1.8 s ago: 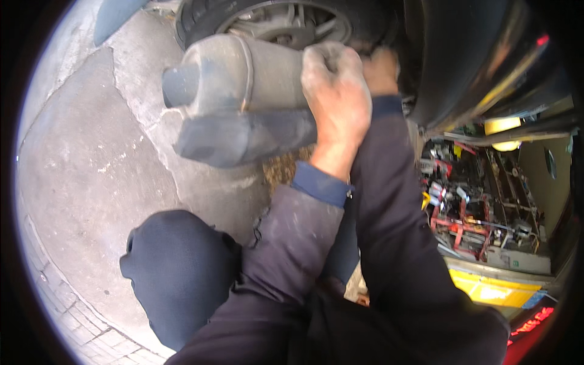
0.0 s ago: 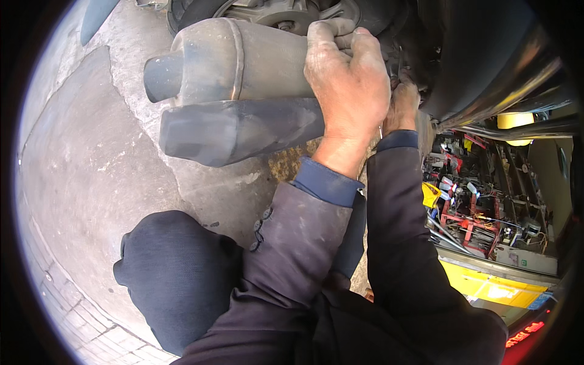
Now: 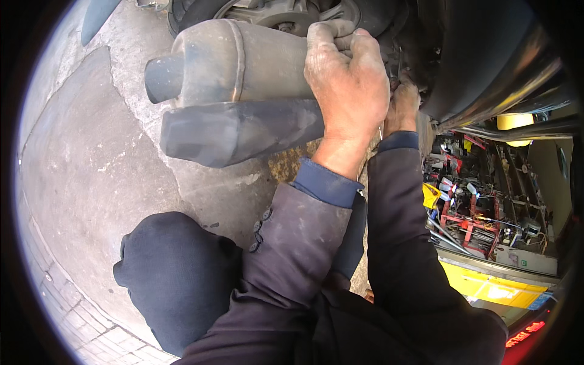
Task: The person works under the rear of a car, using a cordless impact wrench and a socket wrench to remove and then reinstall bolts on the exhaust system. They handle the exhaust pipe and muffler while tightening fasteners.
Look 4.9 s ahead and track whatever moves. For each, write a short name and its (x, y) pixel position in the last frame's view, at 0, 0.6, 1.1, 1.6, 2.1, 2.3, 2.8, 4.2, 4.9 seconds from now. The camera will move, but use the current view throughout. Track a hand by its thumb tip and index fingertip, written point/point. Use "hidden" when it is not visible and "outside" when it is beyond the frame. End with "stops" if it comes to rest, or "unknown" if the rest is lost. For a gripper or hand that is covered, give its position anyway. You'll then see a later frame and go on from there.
right hand: (398, 72)/(398, 72) (381, 39)/(378, 34) (400, 70)/(397, 76) (399, 71)/(397, 76) (374, 22)/(367, 21) (375, 25)/(371, 25) (399, 70)/(395, 77) (393, 50)/(386, 55) (386, 26)/(379, 25)

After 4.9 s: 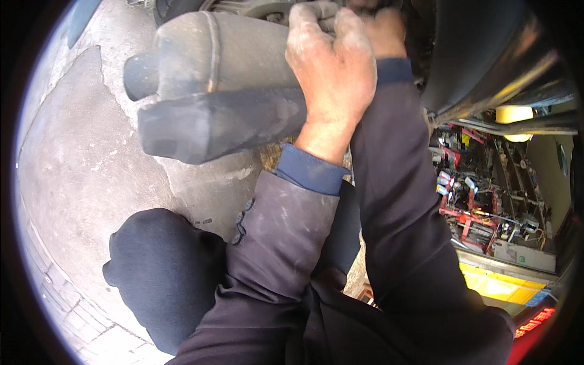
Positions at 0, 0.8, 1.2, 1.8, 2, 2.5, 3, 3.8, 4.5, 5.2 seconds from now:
right hand: (380, 16)/(372, 14) (393, 66)/(391, 75) (397, 67)/(394, 72) (365, 24)/(357, 35) (378, 23)/(373, 22) (395, 65)/(392, 72) (399, 66)/(395, 75) (386, 52)/(381, 57) (390, 44)/(379, 41) (387, 50)/(384, 57)

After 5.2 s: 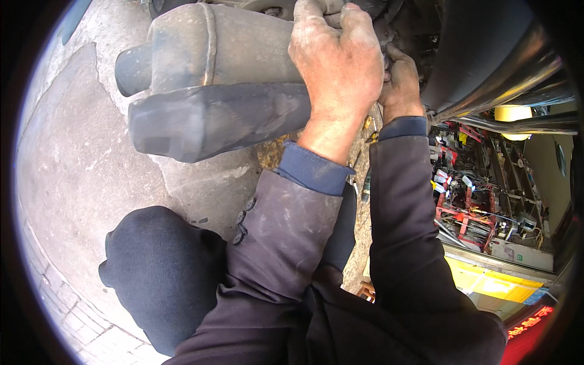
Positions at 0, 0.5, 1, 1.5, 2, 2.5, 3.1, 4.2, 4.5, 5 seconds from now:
right hand: (387, 47)/(384, 53) (385, 49)/(385, 55) (389, 51)/(384, 53) (392, 61)/(390, 69) (382, 20)/(376, 23) (391, 56)/(387, 66) (382, 19)/(374, 20) (382, 25)/(375, 25) (390, 45)/(385, 47) (395, 56)/(392, 64)

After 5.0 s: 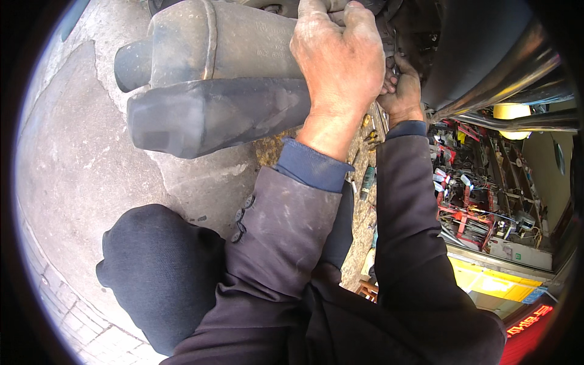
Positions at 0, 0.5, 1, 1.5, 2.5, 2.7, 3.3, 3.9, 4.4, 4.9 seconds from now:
right hand: (395, 54)/(391, 62) (393, 55)/(390, 59) (378, 21)/(374, 21) (394, 56)/(392, 63) (395, 60)/(395, 74) (396, 60)/(397, 66) (395, 54)/(393, 57) (392, 44)/(387, 48) (382, 38)/(379, 42) (381, 37)/(377, 38)

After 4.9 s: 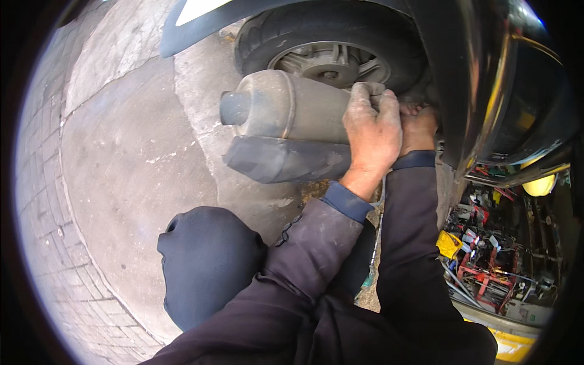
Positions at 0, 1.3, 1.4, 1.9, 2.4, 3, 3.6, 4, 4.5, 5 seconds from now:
teal cordless impact wrench: hidden (371, 277) (371, 277) (371, 277) (365, 275) (367, 284) (357, 283) (353, 282) (347, 284) (410, 265)
left hand: (383, 93)/(380, 94) (414, 136)/(409, 127) (414, 145)/(411, 136) (372, 200)/(367, 198) (371, 234)/(366, 235) (370, 236)/(366, 236) (366, 238)/(371, 234) (385, 229)/(384, 232) (395, 229)/(393, 230) (401, 229)/(400, 231)
right hand: (417, 102)/(413, 103) (373, 272)/(369, 272) (372, 274)/(369, 273) (364, 274)/(364, 275) (342, 274)/(342, 272) (346, 285)/(347, 282) (337, 285)/(339, 281) (335, 283)/(337, 280) (333, 287)/(333, 284) (397, 243)/(401, 238)

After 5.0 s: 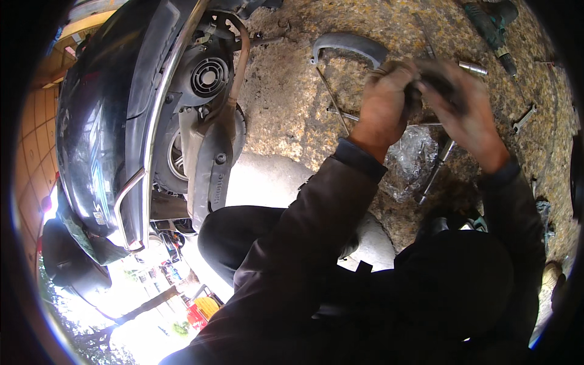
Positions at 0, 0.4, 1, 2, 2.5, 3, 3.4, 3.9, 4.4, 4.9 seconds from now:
left hand: (403, 62)/(408, 65) (269, 5)/outside (212, 51)/(198, 37) (212, 56)/(204, 44) (210, 55)/(205, 43) (208, 52)/(209, 41) (213, 59)/(213, 40) (216, 56)/(215, 37) (217, 56)/(211, 36) (215, 48)/(213, 30)
right hand: (429, 89)/(426, 70) (280, 8)/(280, 1) (225, 29)/(224, 28) (219, 33)/(223, 30) (217, 29)/(221, 28) (222, 28)/(224, 31) (227, 38)/(222, 32) (227, 36)/(224, 33) (232, 24)/(231, 24) (229, 27)/(230, 26)

